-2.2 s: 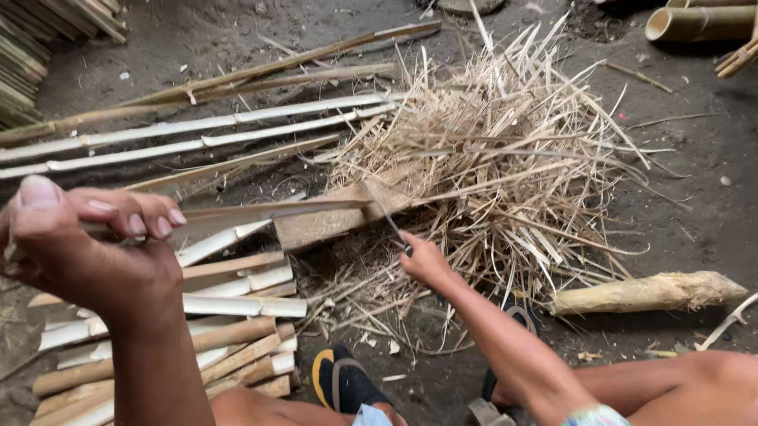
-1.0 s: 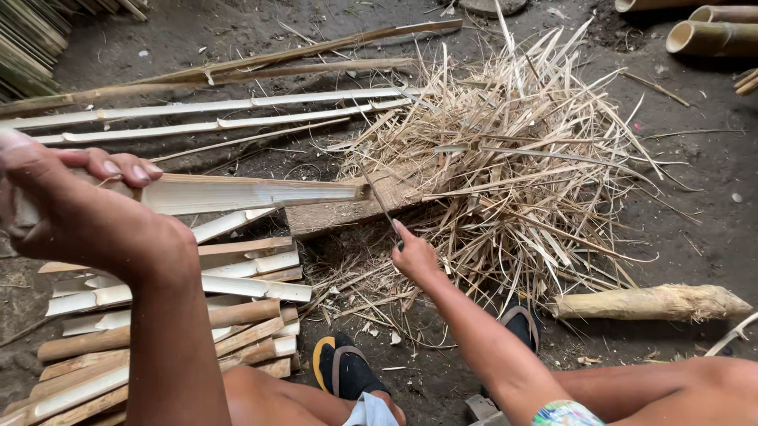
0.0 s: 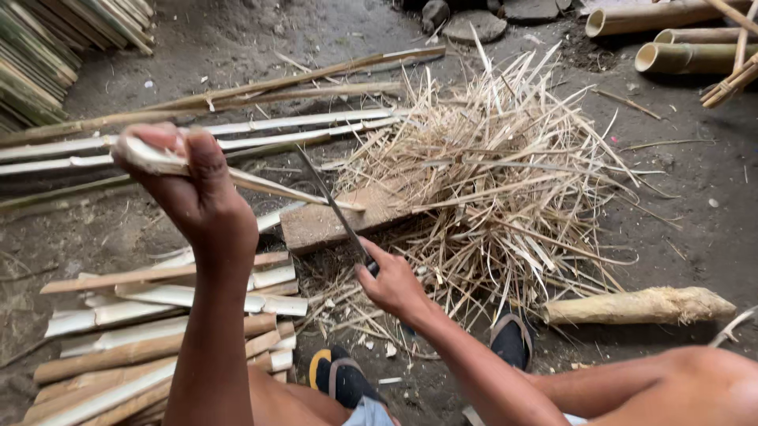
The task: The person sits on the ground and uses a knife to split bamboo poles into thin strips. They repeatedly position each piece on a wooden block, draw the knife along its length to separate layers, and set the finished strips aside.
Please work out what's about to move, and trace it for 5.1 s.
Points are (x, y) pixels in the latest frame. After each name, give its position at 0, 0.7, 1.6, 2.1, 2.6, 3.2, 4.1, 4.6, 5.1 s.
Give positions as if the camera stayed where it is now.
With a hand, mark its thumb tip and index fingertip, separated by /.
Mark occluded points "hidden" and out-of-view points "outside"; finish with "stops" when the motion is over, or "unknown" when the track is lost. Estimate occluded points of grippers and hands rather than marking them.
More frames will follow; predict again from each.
long knife with blue handle: (343, 221) (369, 235) (344, 226) (384, 217) (438, 224) (410, 240) (357, 215) (372, 206) (366, 220)
flat tan bamboo slat: (246, 180) (205, 164) (256, 155) (236, 147) (326, 289) (246, 151) (220, 179) (224, 177) (229, 175)
left hand: (193, 137)/(183, 148) (119, 129)/(100, 116) (212, 120)/(177, 125) (153, 114)/(132, 114) (369, 217)/(366, 215) (287, 140)/(290, 141) (117, 158)/(107, 124) (126, 146)/(125, 130) (154, 125)/(173, 126)
right hand: (357, 272)/(351, 238) (377, 270)/(374, 243) (362, 261)/(353, 225) (397, 250)/(395, 228) (432, 251)/(436, 240) (412, 275)/(418, 257) (368, 246)/(359, 215) (377, 229)/(376, 203) (374, 248)/(374, 233)

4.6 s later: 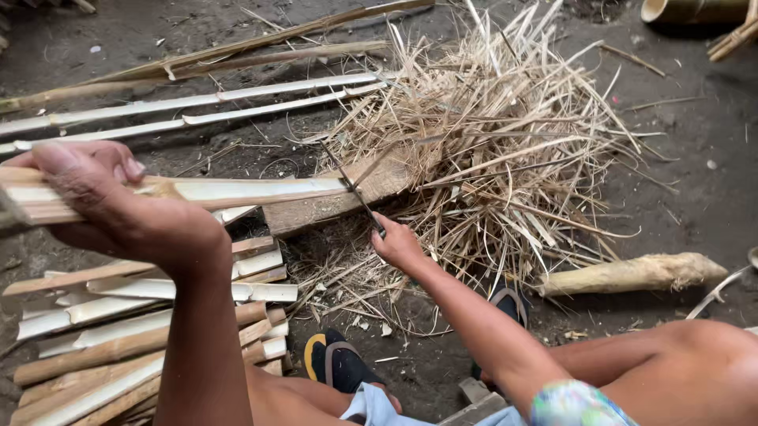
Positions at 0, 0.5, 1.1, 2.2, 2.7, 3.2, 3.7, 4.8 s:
long knife with blue handle: (362, 204) (356, 217) (361, 213) (328, 212) (328, 215) (318, 222) (373, 222) (317, 230)
flat tan bamboo slat: (195, 193) (196, 203) (140, 177) (218, 211) (196, 222) (167, 225) (172, 214) (174, 219)
left hand: (73, 169)/(71, 147) (97, 154)/(124, 149) (126, 137)/(156, 145) (130, 169)/(142, 192) (91, 189)/(113, 205) (36, 192)/(97, 224) (18, 194)/(86, 185) (11, 191)/(85, 226)
right hand: (369, 227)/(366, 200) (366, 247)/(366, 230) (370, 246)/(379, 245) (341, 258)/(348, 254) (350, 262)/(350, 256) (344, 260)/(344, 244) (384, 248)/(394, 238) (350, 270)/(345, 237)

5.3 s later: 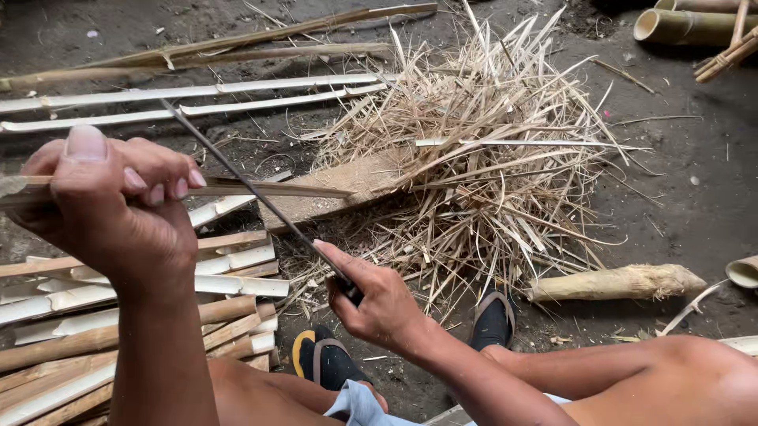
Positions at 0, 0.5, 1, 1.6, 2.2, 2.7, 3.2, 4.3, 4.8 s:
long knife with blue handle: (270, 207) (349, 224) (376, 215) (334, 199) (365, 196) (352, 197) (370, 208) (376, 218) (397, 232)
flat tan bamboo slat: (213, 187) (194, 190) (186, 194) (197, 164) (147, 149) (158, 151) (147, 172) (137, 173) (129, 196)
left hand: (87, 142)/(128, 199) (35, 155)/(78, 203) (11, 148)/(71, 184) (120, 118)/(144, 134) (6, 95)/(49, 106) (55, 104)/(81, 107) (16, 131)/(50, 132) (110, 96)/(117, 101) (244, 163)/(231, 168)
right hand: (343, 283)/(326, 237) (373, 263)/(366, 230) (392, 245)/(388, 222) (357, 252)/(344, 215) (383, 226)/(376, 205) (366, 242)/(364, 212) (387, 240)/(383, 220) (392, 251)/(392, 235) (401, 268)/(400, 261)

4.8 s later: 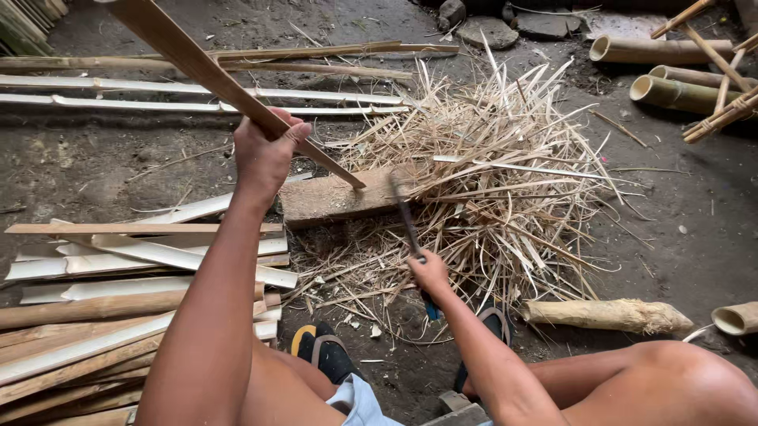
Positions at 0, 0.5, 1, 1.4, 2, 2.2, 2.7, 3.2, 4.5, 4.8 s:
long knife with blue handle: (410, 230) (349, 247) (228, 311) (254, 289) (254, 278) (253, 286) (282, 262) (381, 235) (410, 230) (383, 214)
flat tan bamboo slat: (249, 106) (125, 193) (63, 350) (111, 315) stops
curved bamboo piece with white inside and node: (136, 286) (136, 286) (136, 286) (136, 286) (122, 275) (158, 272) (50, 221) (302, 113) (297, 122) (338, 137)
left hand: (311, 121)/(299, 124) (164, 194)/(161, 185) (89, 333)/(42, 358) (168, 287)/(151, 278) (161, 262)/(132, 289) (162, 274)/(161, 285) (105, 212)/(122, 210) (296, 64)/(276, 59) (254, 55)/(249, 45) (280, 86)/(283, 99)
right hand: (408, 263)/(408, 257) (353, 282)/(357, 282) (259, 337)/(267, 333) (282, 317)/(289, 313) (279, 309)/(285, 296) (276, 313)/(281, 297) (297, 304)/(299, 283) (383, 267)/(396, 253) (407, 263)/(416, 256) (390, 257)/(397, 253)

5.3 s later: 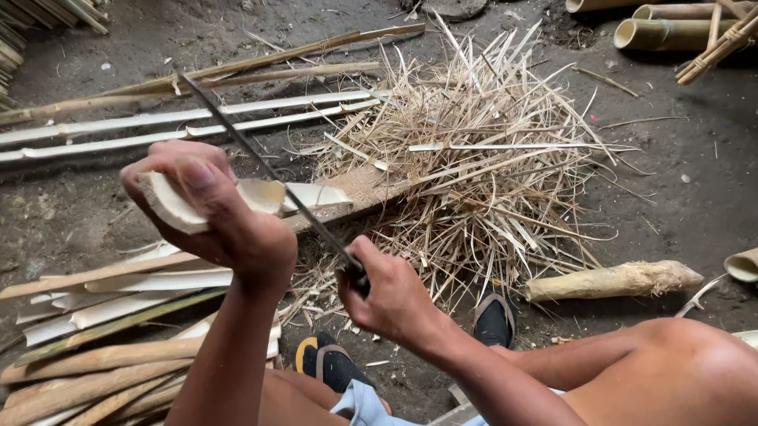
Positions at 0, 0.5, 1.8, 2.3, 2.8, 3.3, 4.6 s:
long knife with blue handle: (290, 196) (346, 215) (353, 219) (294, 214) (347, 209) (340, 195) (395, 214)
curved bamboo piece with white inside and node: (261, 195) (228, 183) (247, 198) (269, 205) (225, 196) (196, 187) (233, 183)
left hand: (196, 159)/(206, 163) (127, 148)/(148, 154) (167, 175)/(172, 192) (195, 190)/(198, 196) (132, 178)/(142, 190) (75, 160)/(97, 181) (129, 154)/(196, 151)
right hand: (348, 268)/(353, 266) (355, 246)/(360, 245) (369, 265)/(372, 255) (331, 276)/(339, 256) (355, 240)/(362, 228) (355, 238)/(361, 231) (393, 254)/(396, 246)

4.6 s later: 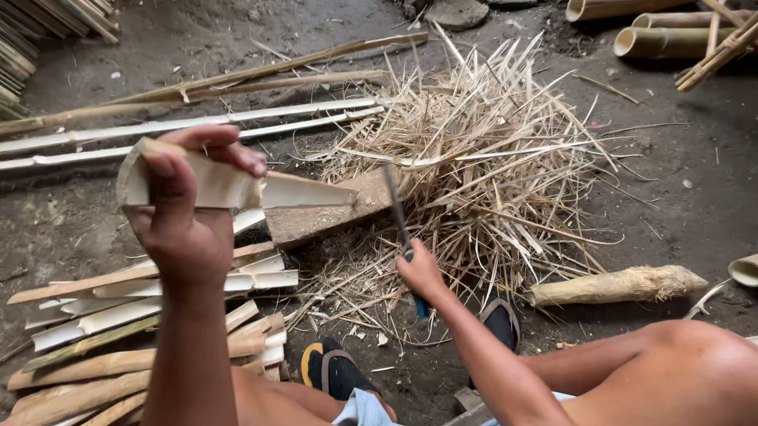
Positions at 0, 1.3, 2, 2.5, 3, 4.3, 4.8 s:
long knife with blue handle: (400, 222) (351, 208) (353, 235) (286, 213) (323, 204) (366, 206) (371, 213)
curved bamboo piece with white inside and node: (246, 189) (241, 197) (219, 202) (219, 207) (198, 208) (211, 140) (225, 139)
left hand: (152, 163)/(212, 160) (169, 149)/(182, 188) (138, 159)/(155, 191) (132, 165)/(152, 194) (98, 180)/(124, 203) (156, 113)/(152, 127) (176, 104)/(174, 112)
right hand: (399, 262)/(402, 255) (370, 255)/(364, 222) (370, 267)/(364, 235) (340, 282)/(332, 243) (363, 263)/(356, 233) (382, 241)/(375, 219) (384, 245)/(381, 226)

